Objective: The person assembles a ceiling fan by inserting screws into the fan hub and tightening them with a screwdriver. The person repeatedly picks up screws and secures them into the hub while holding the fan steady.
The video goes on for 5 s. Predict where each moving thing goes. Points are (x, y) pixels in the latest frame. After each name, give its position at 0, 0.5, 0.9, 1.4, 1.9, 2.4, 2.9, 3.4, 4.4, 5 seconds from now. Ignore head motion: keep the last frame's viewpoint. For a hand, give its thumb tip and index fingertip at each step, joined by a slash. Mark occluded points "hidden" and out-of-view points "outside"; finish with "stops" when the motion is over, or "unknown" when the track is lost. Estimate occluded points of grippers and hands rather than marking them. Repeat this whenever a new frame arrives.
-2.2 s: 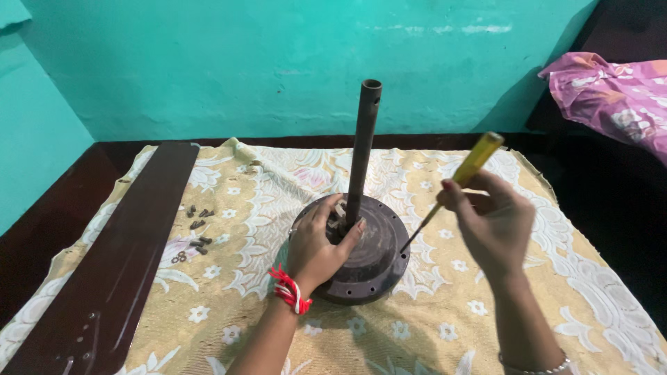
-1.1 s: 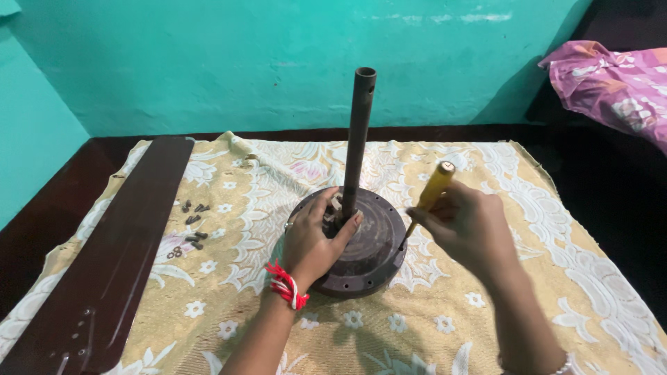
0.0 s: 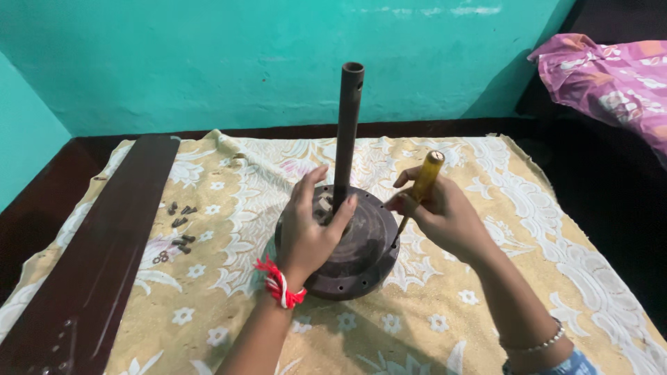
yellow-handled screwdriver: (415, 198) (418, 181) (408, 180) (420, 181) (434, 203) (430, 213) (426, 211) (434, 235) (452, 206) (455, 267)
left hand: (355, 196)/(326, 163) (262, 186)/(283, 182) (254, 198)/(266, 186) (250, 205)/(263, 189) (243, 213)/(259, 196) (246, 212)/(266, 196) (245, 238)/(256, 222) (238, 247)/(255, 232) (279, 234)/(272, 221) (292, 241)/(271, 225)
right hand: (400, 199)/(400, 186) (406, 165)/(404, 157) (408, 147)/(409, 175) (441, 145)/(419, 171) (462, 176)/(435, 199) (452, 189)/(428, 208) (432, 185)/(426, 219) (434, 206)/(428, 240) (427, 208)/(438, 229) (425, 214)/(394, 200)

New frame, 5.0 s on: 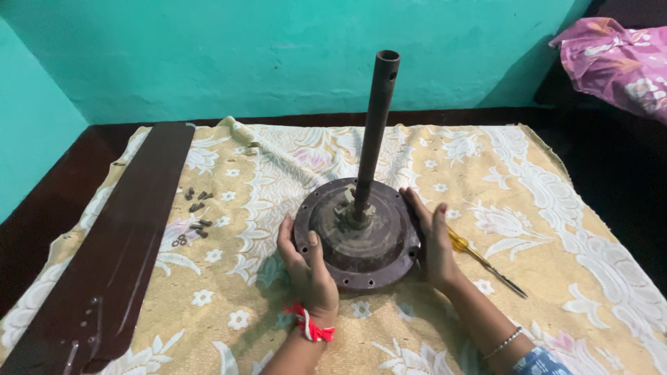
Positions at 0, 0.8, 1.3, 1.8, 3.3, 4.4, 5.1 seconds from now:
yellow-handled screwdriver: (477, 257) (477, 257) (477, 257) (459, 236) (455, 200) (425, 220) (426, 232)
left hand: (311, 232)/(288, 215) (297, 242)/(274, 215) (297, 240)/(272, 214) (319, 229)/(283, 214) (318, 232)/(291, 217) (321, 231)/(291, 210) (314, 230)/(283, 213)
right hand: (444, 205)/(410, 190) (386, 288)/(412, 199) (380, 293)/(407, 212) (448, 243)/(450, 228) (451, 203)/(443, 193) (414, 236)/(409, 224) (411, 246)/(403, 249)

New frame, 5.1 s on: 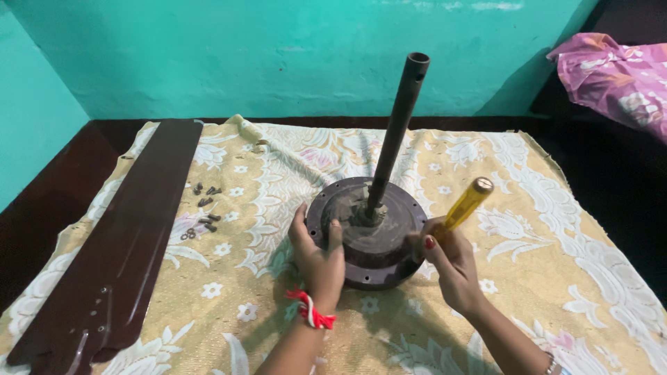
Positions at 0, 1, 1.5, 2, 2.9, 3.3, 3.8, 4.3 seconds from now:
yellow-handled screwdriver: (447, 226) (437, 227) (437, 227) (432, 212) (470, 209) (439, 200) (468, 191) hidden
left hand: (335, 223)/(304, 206) (316, 207)/(321, 209) (309, 208)/(314, 218) (339, 214)/(328, 194) (464, 201)/(485, 159) (447, 203)/(463, 167) (470, 195)/(488, 156) (456, 203)/(473, 162)
right hand: (432, 240)/(423, 243) (421, 213)/(414, 224) (417, 207)/(408, 215) (442, 232)/(422, 200) (422, 228)/(412, 224) (423, 233)/(412, 227) (425, 219)/(411, 237) (425, 222)/(415, 226)

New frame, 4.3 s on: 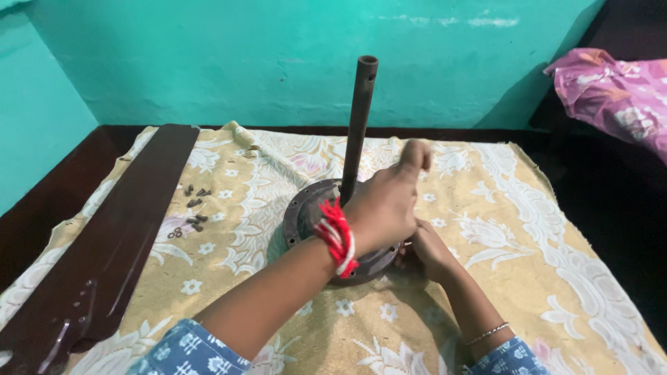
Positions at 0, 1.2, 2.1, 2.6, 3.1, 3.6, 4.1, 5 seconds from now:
yellow-handled screwdriver: hidden (176, 222) (173, 249) (189, 247) (221, 247) (222, 257) stops
left hand: (412, 200)/(424, 161) (167, 193)/(139, 177) (169, 209)/(161, 205) (179, 209)/(162, 195) (219, 218)/(205, 200) (158, 220)/(156, 216) (173, 227)/(170, 222) (187, 220)/(185, 212)
right hand: (401, 227)/(392, 231) (242, 227)/(236, 220) (204, 224)/(201, 212) (205, 219)/(205, 213) (235, 197)/(229, 193) (205, 205)/(205, 200) (211, 226)/(199, 216) (210, 230)/(198, 211)

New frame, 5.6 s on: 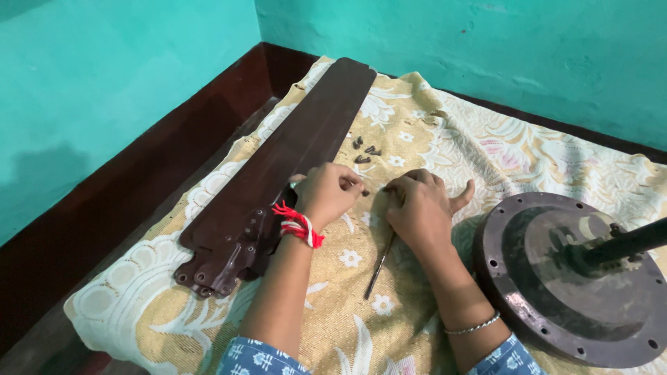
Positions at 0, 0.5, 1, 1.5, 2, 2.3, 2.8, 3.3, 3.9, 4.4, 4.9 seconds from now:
left hand: (361, 185)/(358, 183) (346, 179)/(341, 181) (362, 164)/(359, 155) (429, 199)/(431, 194) (590, 291)/(608, 285) outside (661, 369)/outside (635, 350)/outside (633, 351)/outside outside outside
right hand: (394, 196)/(389, 188) (382, 188)/(380, 179) (385, 182)/(382, 170) (542, 263)/(543, 247) outside outside outside outside outside outside outside

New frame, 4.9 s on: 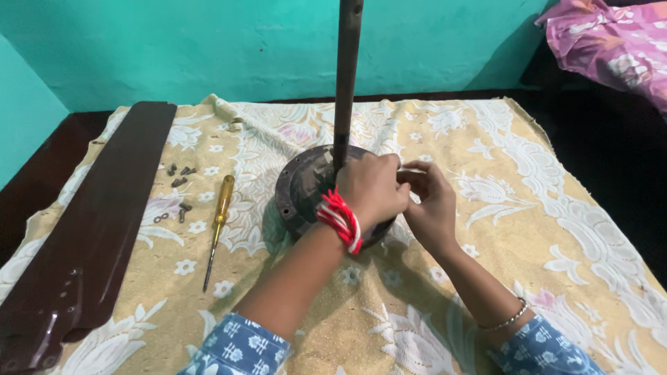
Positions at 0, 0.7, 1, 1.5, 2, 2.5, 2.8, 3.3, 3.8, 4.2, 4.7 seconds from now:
left hand: (405, 183)/(393, 173) (396, 177)/(396, 177) (396, 182)/(396, 180) (395, 189)/(396, 185) (388, 188)/(388, 184) (386, 193)/(386, 186) (391, 197)/(388, 190) (403, 207)/(397, 199) (403, 208)/(399, 200) stops
right hand: (395, 185)/(405, 162) (403, 216)/(398, 199) (412, 207)/(402, 191) (429, 194)/(407, 184) (424, 209)/(415, 184) (426, 205)/(409, 192) (418, 211)/(410, 194) (410, 215)/(401, 203) stops

